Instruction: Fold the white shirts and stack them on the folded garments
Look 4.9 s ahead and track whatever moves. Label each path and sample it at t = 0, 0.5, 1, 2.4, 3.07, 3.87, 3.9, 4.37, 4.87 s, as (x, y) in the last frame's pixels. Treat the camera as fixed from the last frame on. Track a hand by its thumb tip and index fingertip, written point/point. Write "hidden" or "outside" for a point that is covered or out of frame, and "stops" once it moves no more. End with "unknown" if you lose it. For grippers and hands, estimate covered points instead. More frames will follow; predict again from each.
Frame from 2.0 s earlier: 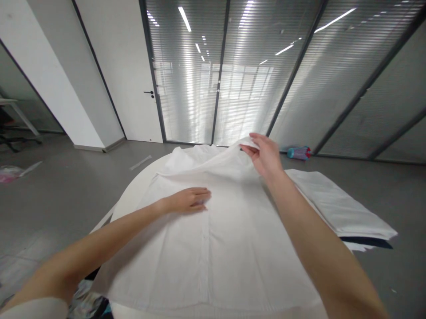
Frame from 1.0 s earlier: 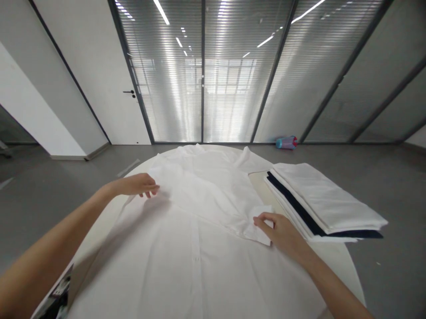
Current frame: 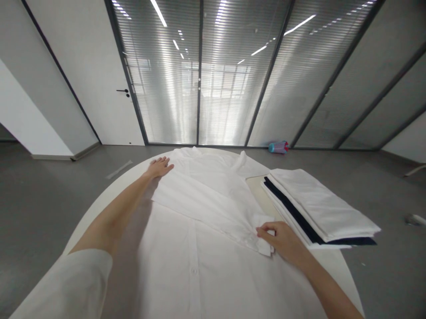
white button-up shirt: (194, 229) (195, 227) (196, 235) (191, 230) (188, 239) stops
left hand: (174, 166)/(170, 159) (169, 172)/(167, 165) (168, 181)/(167, 172) (182, 187)/(180, 174) (157, 180)/(155, 171) unknown
right hand: (257, 228)/(262, 241) (260, 230)/(258, 236) (256, 233)/(261, 239) (238, 258)/(235, 228) (268, 262)/(259, 256) (278, 239)/(266, 219) (276, 240)/(265, 220) (271, 247)/(260, 232) (271, 240)/(265, 232)

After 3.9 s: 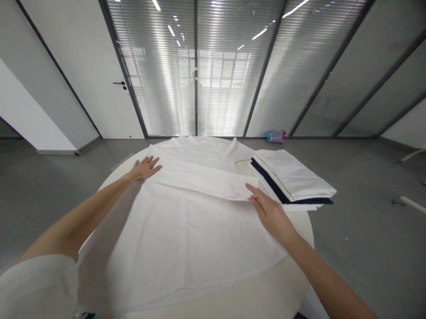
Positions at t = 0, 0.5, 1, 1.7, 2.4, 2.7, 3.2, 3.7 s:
right hand: (250, 200)/(244, 188) (248, 209)/(242, 199) (248, 202)/(245, 198) (237, 196)/(233, 196) (209, 195)/(212, 181) (239, 190)/(240, 188) (244, 187)/(242, 188) (245, 185)/(243, 187)

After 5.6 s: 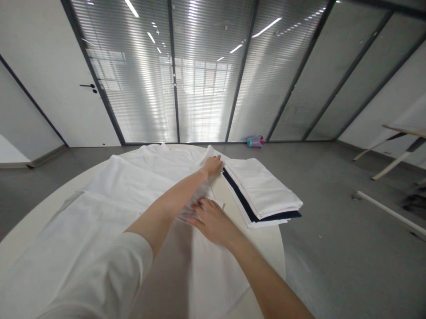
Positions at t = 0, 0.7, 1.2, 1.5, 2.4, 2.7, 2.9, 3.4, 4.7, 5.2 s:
white button-up shirt: (153, 226) (150, 227) (150, 227) (153, 224) (147, 229) (142, 230) (136, 232) (145, 231) (152, 227) (149, 232)
left hand: (219, 166)/(220, 167) (187, 158)/(186, 159) (182, 166)/(178, 168) (154, 174)/(154, 175) (90, 183)/(87, 179) (83, 183)/(85, 174) (54, 177)/(64, 167) (19, 220)/(26, 201) (56, 239)/(62, 221) (57, 238)/(65, 224)

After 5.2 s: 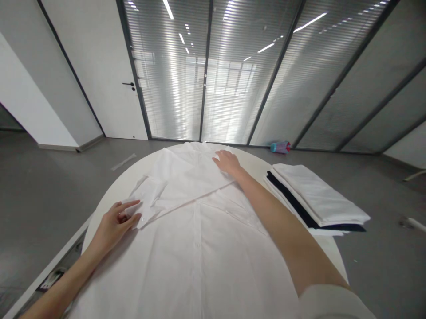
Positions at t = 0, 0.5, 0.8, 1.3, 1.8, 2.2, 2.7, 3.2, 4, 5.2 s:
left hand: (142, 212)/(140, 203) (139, 211)/(136, 207) (171, 199)/(173, 187) (172, 208)/(174, 190) (173, 220)/(175, 194) (199, 207)/(203, 189) unknown
right hand: (214, 158)/(216, 154) (220, 160)/(226, 156) stops

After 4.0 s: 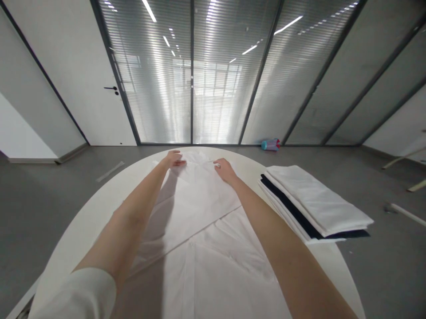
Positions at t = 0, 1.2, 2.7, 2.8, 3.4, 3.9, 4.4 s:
white button-up shirt: (192, 237) (192, 243) (190, 238) (190, 239) (190, 240) (188, 240) (190, 257)
left hand: (184, 155)/(182, 151) (183, 161)/(185, 161) (192, 153)/(191, 153) (192, 156)/(193, 156) (192, 169)/(194, 160) (188, 168)/(190, 160) (169, 234)/(182, 213)
right hand: (216, 166)/(212, 163) (201, 160)/(198, 159) (202, 150)/(201, 151) (203, 151)/(202, 152) (192, 168)/(195, 161) (197, 174)/(201, 166) (220, 227)/(211, 205)

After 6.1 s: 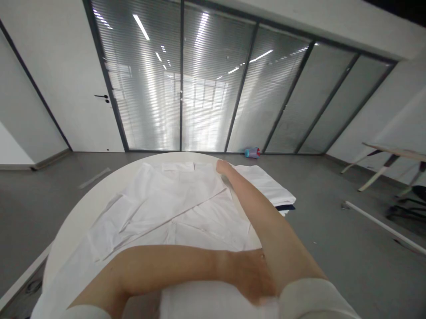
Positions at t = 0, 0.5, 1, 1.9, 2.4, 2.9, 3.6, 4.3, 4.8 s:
white button-up shirt: (170, 242) (171, 234) (157, 241) (156, 238) (163, 233) (165, 238) (151, 237) (185, 233) (179, 229)
left hand: (272, 299)/(266, 291) (241, 289)/(228, 289) outside/(173, 314) (173, 315)/(164, 313) (212, 307)/(219, 296) (150, 291)/(163, 278) outside unknown
right hand: (219, 169)/(217, 166) (210, 166)/(213, 167) (181, 168)/(181, 166) (178, 165)/(182, 161) (180, 163)/(184, 160) (171, 160)/(172, 155) (142, 164)/(145, 163) (177, 169)/(177, 171) (166, 163)/(170, 158)

